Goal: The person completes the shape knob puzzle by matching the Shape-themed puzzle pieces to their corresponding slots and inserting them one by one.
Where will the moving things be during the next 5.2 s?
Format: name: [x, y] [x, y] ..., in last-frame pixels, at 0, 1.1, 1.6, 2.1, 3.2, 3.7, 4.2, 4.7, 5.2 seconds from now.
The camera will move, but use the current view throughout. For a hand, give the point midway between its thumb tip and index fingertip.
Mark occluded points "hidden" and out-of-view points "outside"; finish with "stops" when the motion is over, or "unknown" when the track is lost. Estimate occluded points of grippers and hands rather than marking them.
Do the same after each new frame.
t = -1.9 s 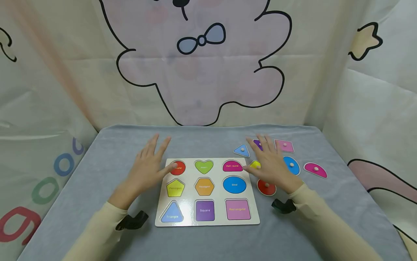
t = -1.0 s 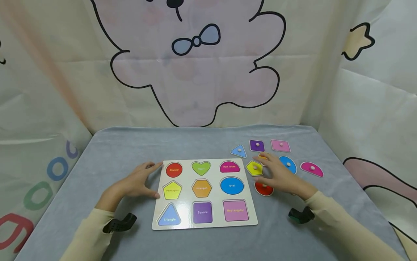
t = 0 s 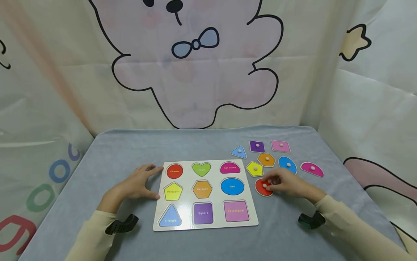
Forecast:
red circle puzzle piece: [264, 187] [241, 171] [226, 164] [218, 163] [196, 167] [186, 170] [178, 170] [175, 170] [173, 171]
right hand: [267, 186] [245, 171] [230, 164] [221, 162] [198, 168] [189, 171] [180, 171] [177, 170] [175, 172]

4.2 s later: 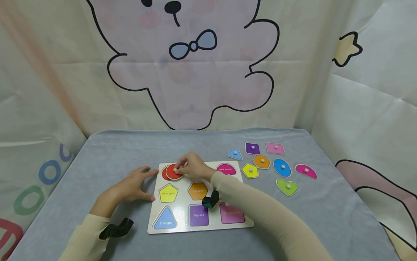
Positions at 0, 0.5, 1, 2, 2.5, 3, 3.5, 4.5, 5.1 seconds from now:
right hand: [177, 172] [173, 171] [171, 173] [170, 173] [180, 164] [200, 165] [215, 169] [247, 172] [263, 170]

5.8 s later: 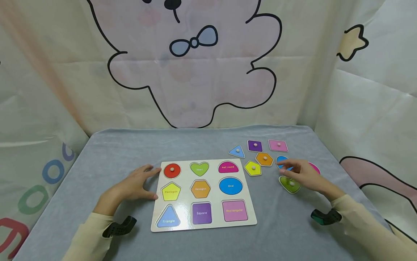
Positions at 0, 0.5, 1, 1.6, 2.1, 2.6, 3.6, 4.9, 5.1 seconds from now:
green heart puzzle piece: [290, 185] [290, 185] [289, 185] [289, 184] [277, 171] [259, 166] [237, 161] [218, 156] [216, 157]
right hand: [283, 170] [294, 185] [294, 185] [295, 184] [284, 172] [266, 166] [242, 162] [223, 157] [221, 157]

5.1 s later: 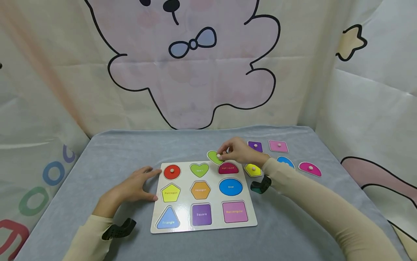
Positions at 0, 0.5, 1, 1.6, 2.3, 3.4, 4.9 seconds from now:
green heart puzzle piece: [216, 157] [211, 160] [203, 165] [199, 169] stops
right hand: [221, 158] [216, 160] [208, 165] [202, 168] [202, 170] [201, 170] [231, 156]

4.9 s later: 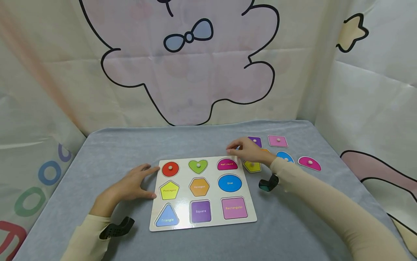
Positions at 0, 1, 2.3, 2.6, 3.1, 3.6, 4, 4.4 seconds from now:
magenta half-round puzzle piece: [309, 163] [309, 163] [309, 163] [309, 162] [309, 163] [308, 161] [304, 158] [299, 156]
right hand: [230, 152] [262, 149] [311, 159] [314, 163] [314, 164] [313, 162] [309, 159] [304, 156]

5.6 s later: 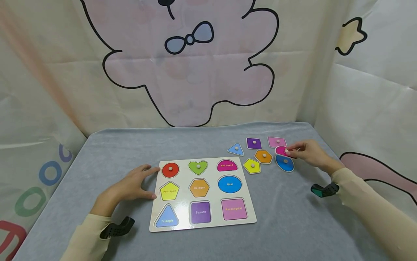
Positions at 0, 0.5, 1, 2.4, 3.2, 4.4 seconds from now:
magenta half-round puzzle piece: [285, 152] [281, 151] [275, 151] [249, 156] [233, 163] [226, 165]
right hand: [289, 152] [286, 152] [280, 152] [252, 158] [237, 163] [228, 166]

